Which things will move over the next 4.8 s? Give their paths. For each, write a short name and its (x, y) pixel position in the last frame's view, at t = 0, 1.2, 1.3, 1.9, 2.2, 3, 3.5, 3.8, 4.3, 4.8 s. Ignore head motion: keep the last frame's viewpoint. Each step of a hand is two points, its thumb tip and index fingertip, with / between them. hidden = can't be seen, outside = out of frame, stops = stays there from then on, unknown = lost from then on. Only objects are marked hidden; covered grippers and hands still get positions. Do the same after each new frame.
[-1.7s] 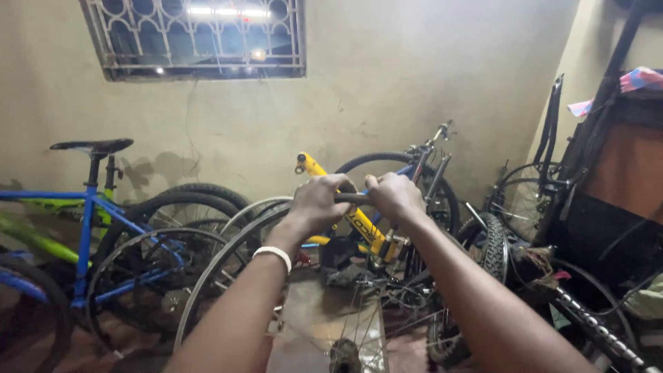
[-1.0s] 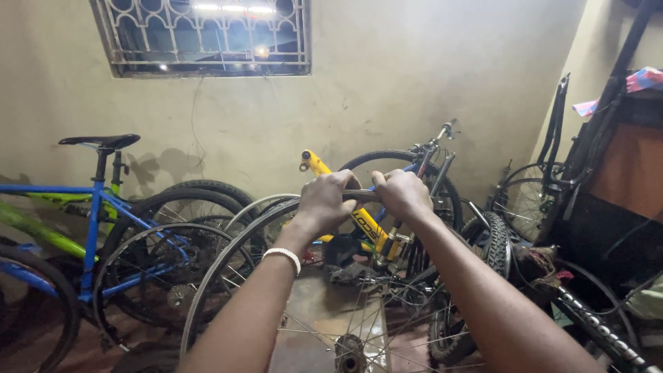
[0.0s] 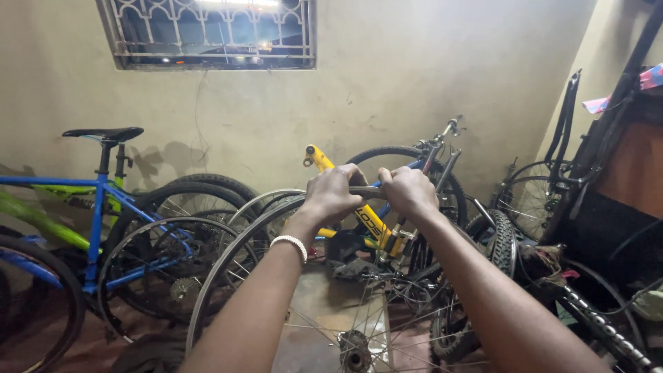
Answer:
silver spoked bicycle wheel without tire: (354, 347) (354, 347) (354, 348) (355, 347) (357, 348) (361, 346) (368, 347) (363, 346) (358, 346) (358, 349)
left hand: (356, 203)/(360, 192) (356, 203)/(360, 189) (358, 203)/(361, 189) (356, 200)/(358, 189) (358, 199)/(356, 180) (358, 198)/(362, 189) (325, 209)/(331, 197) (342, 226)/(339, 223) (366, 219)/(364, 217) (361, 201)/(360, 208)
right hand: (383, 173)/(384, 197) (384, 176)/(384, 198) (384, 176)/(384, 198) (373, 183)/(374, 186) (375, 187)/(366, 183) (410, 163)/(402, 166) (396, 149)/(398, 165) (368, 183)/(384, 196) (367, 184)/(374, 197) (368, 183)/(375, 200)

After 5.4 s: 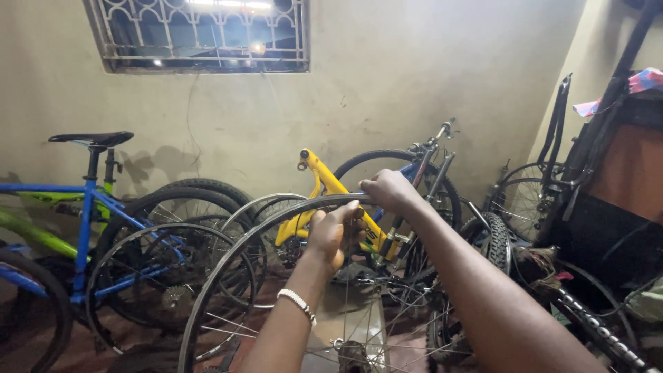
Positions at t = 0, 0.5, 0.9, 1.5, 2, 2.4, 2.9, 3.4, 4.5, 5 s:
left hand: (358, 204)/(352, 208) (350, 207)/(354, 214) (352, 203)/(345, 207) (314, 229)/(289, 225) (347, 216)/(345, 183) (348, 212)/(350, 197) (351, 209)/(349, 195) (345, 211)/(347, 194) (345, 202)/(336, 155) (345, 207)/(345, 170)
right hand: (364, 187)/(369, 200) (362, 186)/(369, 201) (364, 186)/(369, 202) (365, 187)/(370, 200) (363, 187)/(368, 202) (364, 187)/(370, 203) (363, 185)/(369, 202) (364, 185)/(369, 202) (363, 190)/(352, 189) (365, 188)/(353, 185)

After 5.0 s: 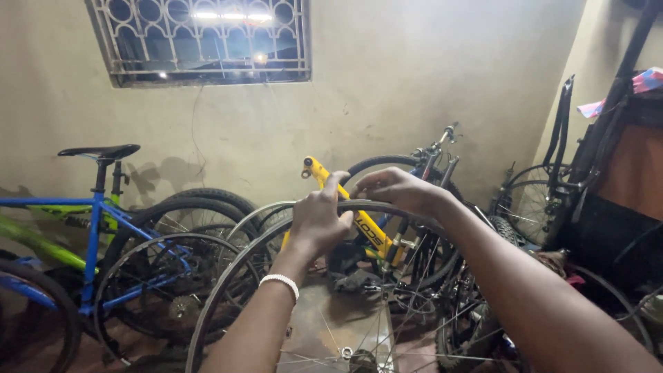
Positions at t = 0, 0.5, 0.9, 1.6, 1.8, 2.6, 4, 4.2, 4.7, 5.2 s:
silver spoked bicycle wheel without tire: (363, 360) (370, 359) (378, 362) (369, 364) (369, 363) (370, 363) (375, 354) (375, 355) (373, 356) (368, 357)
left hand: (345, 215)/(344, 177) (331, 217)/(339, 204) (332, 219)/(337, 199) (345, 216)/(348, 204) (343, 211)/(338, 185) (348, 214)/(344, 185) (293, 236)/(286, 232) (376, 299)/(367, 297) (393, 311)/(387, 308) (389, 326)/(381, 329)
right hand: (365, 195)/(353, 192) (412, 174)/(402, 177) (369, 192)/(373, 200) (361, 197)/(364, 200) (358, 197)/(356, 193) (360, 198)/(349, 201) (372, 180)/(388, 202) (373, 180)/(384, 200) (373, 180)/(382, 198) (377, 183)/(388, 201)

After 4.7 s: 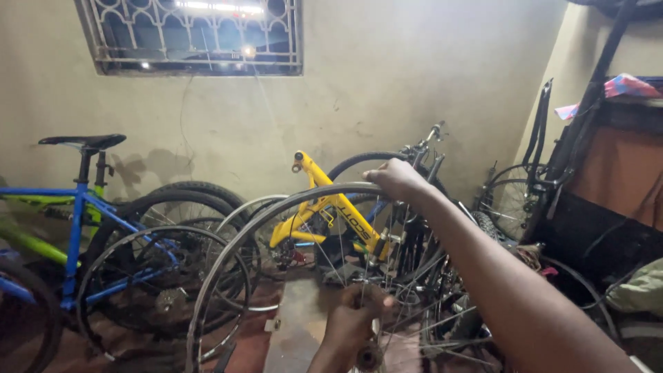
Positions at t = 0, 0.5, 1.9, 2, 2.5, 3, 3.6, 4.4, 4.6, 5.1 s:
silver spoked bicycle wheel without tire: (368, 347) (363, 348) (379, 346) (380, 346) (381, 347) (377, 344) (379, 339) (382, 356) (390, 359) (375, 368)
left hand: (387, 303)/(381, 300) (384, 317)/(376, 320) (366, 304)/(366, 301) (364, 304)/(369, 297) (307, 314)/(279, 326) (300, 333)/(291, 331) (387, 224)/(393, 224) (346, 219)/(363, 208) (360, 223)/(374, 216) (359, 194)/(367, 198)
right hand: (367, 176)/(376, 194) (371, 180)/(381, 196) (389, 168)/(396, 180) (389, 166)/(397, 179) (391, 167)/(396, 180) (389, 164)/(396, 179) (386, 156)/(388, 170) (339, 140)/(358, 158) (348, 140)/(368, 158) (356, 189)/(366, 193)

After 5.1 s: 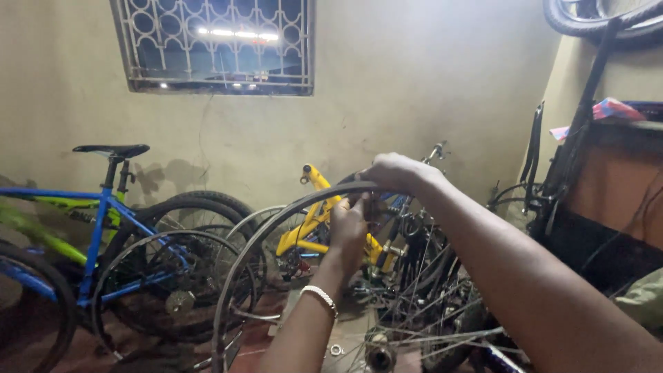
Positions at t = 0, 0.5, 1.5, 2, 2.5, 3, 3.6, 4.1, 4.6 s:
silver spoked bicycle wheel without tire: (379, 351) (375, 340) stops
left hand: (368, 192)/(375, 197) (363, 205)/(363, 205) (368, 202)/(363, 204) (366, 201)/(372, 204) (368, 203)/(362, 207) (364, 203)/(375, 205) (369, 206)/(359, 207) (348, 209)/(355, 207) (364, 215)/(359, 185)

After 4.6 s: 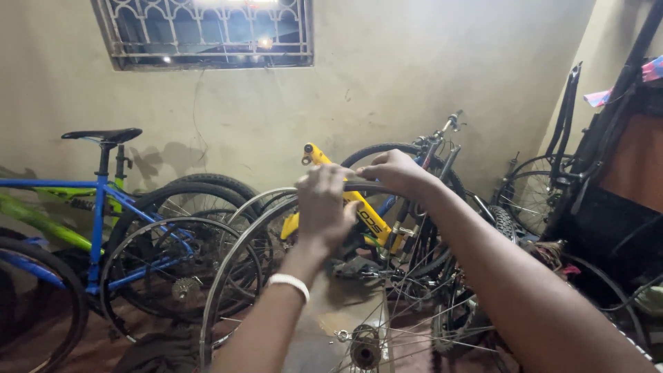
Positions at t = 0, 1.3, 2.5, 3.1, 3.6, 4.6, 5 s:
left hand: (358, 207)/(351, 173) (360, 201)/(363, 184) (358, 204)/(362, 188) (356, 204)/(366, 187) (359, 203)/(365, 188) (358, 196)/(352, 175) (361, 196)/(353, 175)
right hand: (363, 176)/(370, 184) (369, 175)/(374, 182) (367, 177)/(371, 182) (372, 180)/(373, 184) (372, 180)/(374, 185) (382, 184)/(369, 183) (378, 183)/(366, 185)

